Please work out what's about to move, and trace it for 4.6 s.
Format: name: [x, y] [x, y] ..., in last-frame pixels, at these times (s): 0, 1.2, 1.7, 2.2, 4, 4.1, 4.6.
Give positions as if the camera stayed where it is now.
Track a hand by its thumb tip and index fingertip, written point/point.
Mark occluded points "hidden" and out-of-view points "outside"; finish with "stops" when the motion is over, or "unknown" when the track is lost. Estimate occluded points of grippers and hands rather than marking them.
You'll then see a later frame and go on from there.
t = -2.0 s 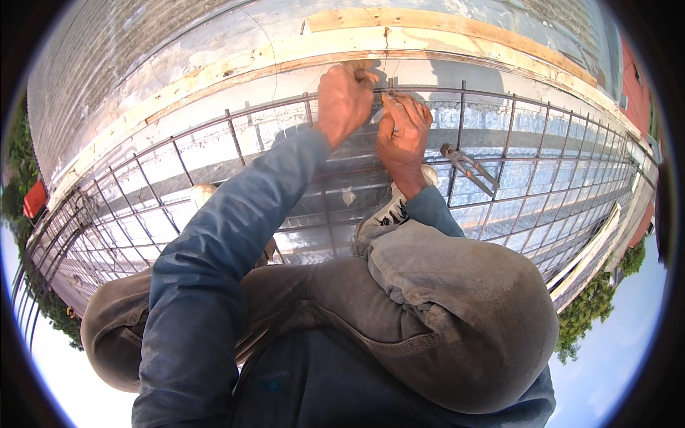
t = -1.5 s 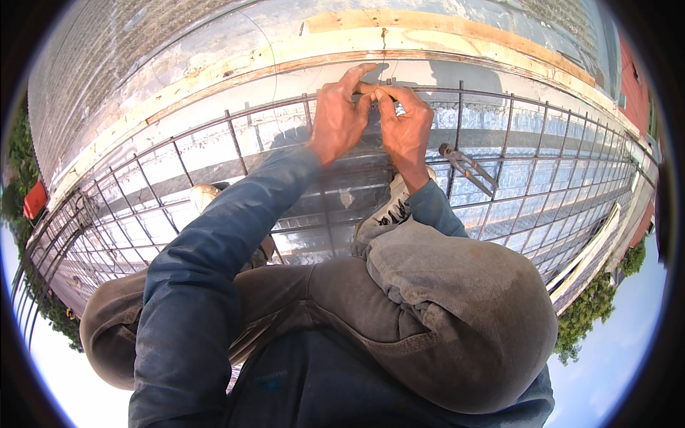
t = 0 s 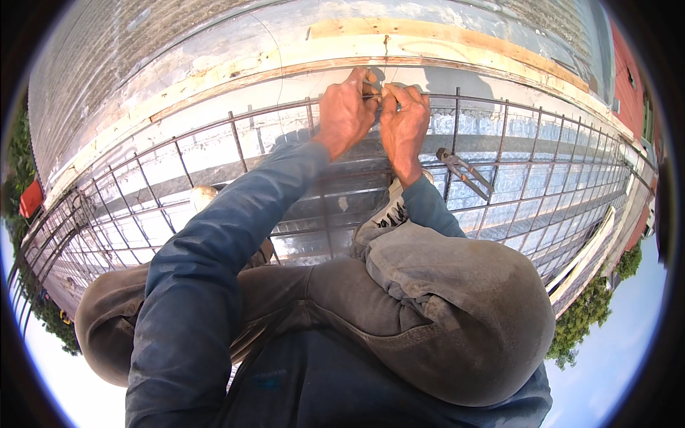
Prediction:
left hand: [374, 101]/[369, 81] [371, 100]/[371, 96] [367, 94]/[372, 88] [352, 90]/[365, 72] [353, 85]/[360, 73] [354, 85]/[361, 74] [359, 82]/[363, 71]
right hand: [386, 93]/[386, 88] [381, 99]/[379, 93] [387, 99]/[391, 95] [374, 96]/[375, 91] [367, 96]/[375, 93] [368, 97]/[377, 93] [380, 90]/[380, 87]

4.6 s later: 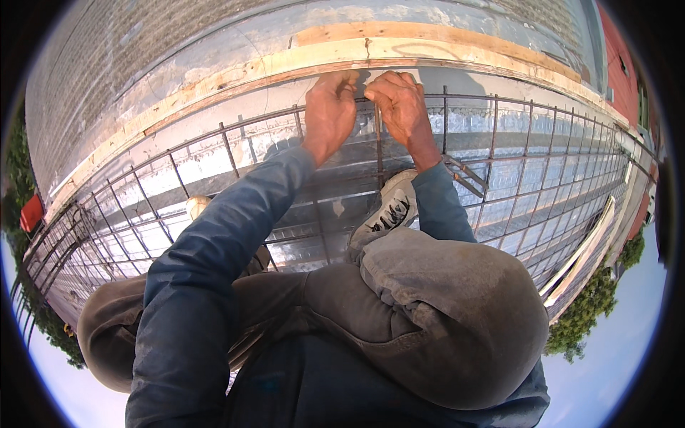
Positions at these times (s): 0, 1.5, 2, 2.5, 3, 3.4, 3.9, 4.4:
metal pincers: [460, 172] [457, 166] [460, 187] [440, 307] outside outside outside outside
thin tie wire: [364, 88] [351, 93] hidden hidden hidden hidden hidden hidden
left hand: [347, 86]/[351, 76] [384, 168]/[393, 150] [357, 196]/[352, 196] [178, 406]/[177, 398] unknown
right hand: [368, 94]/[368, 90] [442, 181]/[454, 163] [433, 194]/[442, 186] [423, 297]/[420, 289] outside outside [439, 421]/[439, 421] outside

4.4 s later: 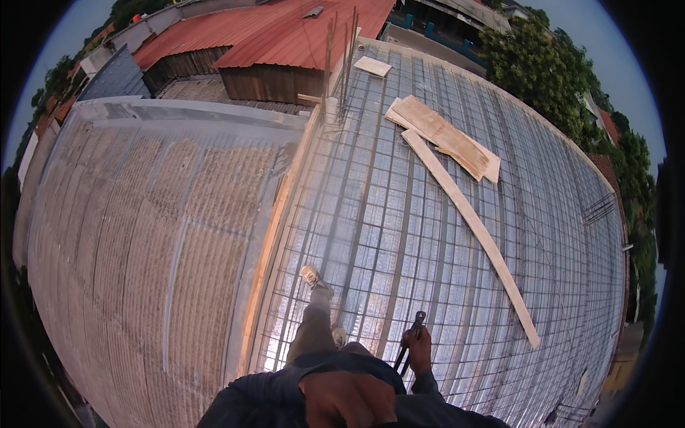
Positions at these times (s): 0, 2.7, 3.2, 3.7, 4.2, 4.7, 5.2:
metal pincers: [411, 340] hidden hidden [294, 20] [275, 118] [336, 187] [339, 189]
left hand: outside [326, 285]/[329, 286] [349, 278]/[353, 279] [309, 281]/[313, 284] [276, 282]/[291, 285] [287, 228]/[300, 237] [313, 207]/[321, 219]

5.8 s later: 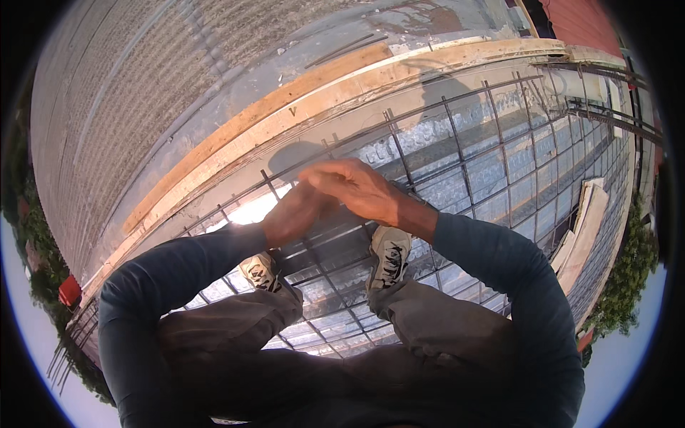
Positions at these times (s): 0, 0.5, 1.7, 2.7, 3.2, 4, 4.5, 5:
metal pincers: [418, 221] [396, 218] hidden hidden hidden hidden hidden hidden
thin tie wire: hidden [293, 144] [303, 147] [301, 120] [295, 115] [302, 121] [303, 120] [298, 125]
left hand: [331, 184]/[330, 208] [304, 225]/[307, 228] [282, 142]/[281, 132] [271, 136]/[286, 122] [280, 134]/[286, 115] [290, 126]/[290, 124] [289, 130]/[288, 121] [288, 134]/[287, 127]
right hand: [316, 173]/[310, 184] [299, 122]/[286, 122] [347, 163]/[333, 158] [334, 129]/[324, 112] [316, 124]/[304, 107] [314, 125]/[312, 118] [315, 120]/[314, 116] [309, 117]/[312, 121]

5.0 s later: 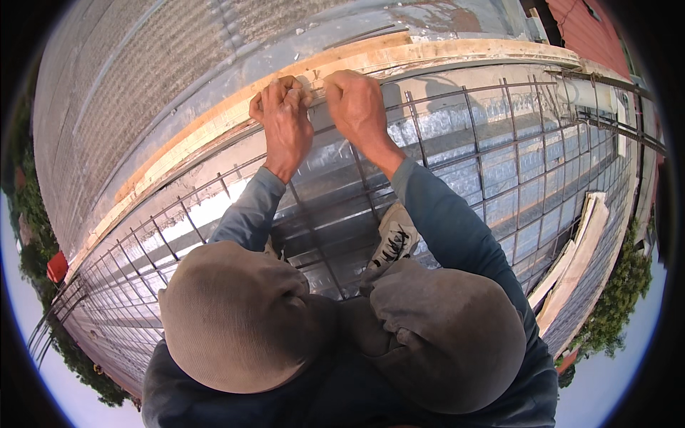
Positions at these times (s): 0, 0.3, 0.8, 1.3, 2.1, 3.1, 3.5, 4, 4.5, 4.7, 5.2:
thin tie wire: [317, 92] [319, 86] [319, 85] [322, 80] [325, 75] [318, 74] [318, 75] [315, 82] [324, 94] [323, 86] [333, 95]
left hand: [304, 100]/[305, 93] [318, 99]/[317, 92] [304, 97]/[316, 75] [319, 88]/[316, 69] [319, 73]/[325, 62] [319, 68]/[329, 59] [315, 63]/[314, 59] [298, 89]/[305, 81] [322, 90]/[315, 97] [329, 99]/[315, 86] [327, 104]/[346, 100]
right hand: [331, 83]/[333, 88] [328, 91]/[326, 86] [319, 105]/[325, 86] [331, 86]/[333, 87] [334, 89]/[331, 79] [334, 93]/[325, 81] [334, 96]/[324, 83] [331, 96]/[323, 83] [323, 104]/[327, 93] [323, 102]/[329, 91] [324, 90]/[336, 89]

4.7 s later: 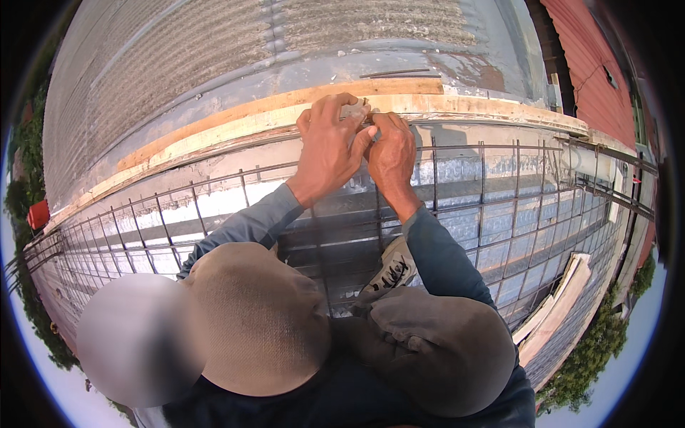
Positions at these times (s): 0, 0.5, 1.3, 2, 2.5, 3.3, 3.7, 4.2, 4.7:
thin tie wire: [369, 116] [372, 126] [379, 135] [378, 142] [372, 137] [375, 147] [372, 156] [370, 166] [371, 159]
left hand: [377, 130]/[364, 114] [365, 132]/[382, 133] [380, 157]/[383, 139] [380, 160]/[388, 151] [357, 159]/[364, 143] [378, 173]/[384, 156] [371, 188]/[380, 178] [362, 191]/[365, 184] [368, 161]/[363, 155]
right hand: [364, 129]/[371, 122] [367, 119]/[376, 121] [381, 137]/[376, 134] [375, 120]/[375, 123] [377, 119]/[379, 126] [371, 124]/[375, 132] [371, 144]/[362, 149] [374, 159]/[364, 164] [369, 168]/[367, 186]

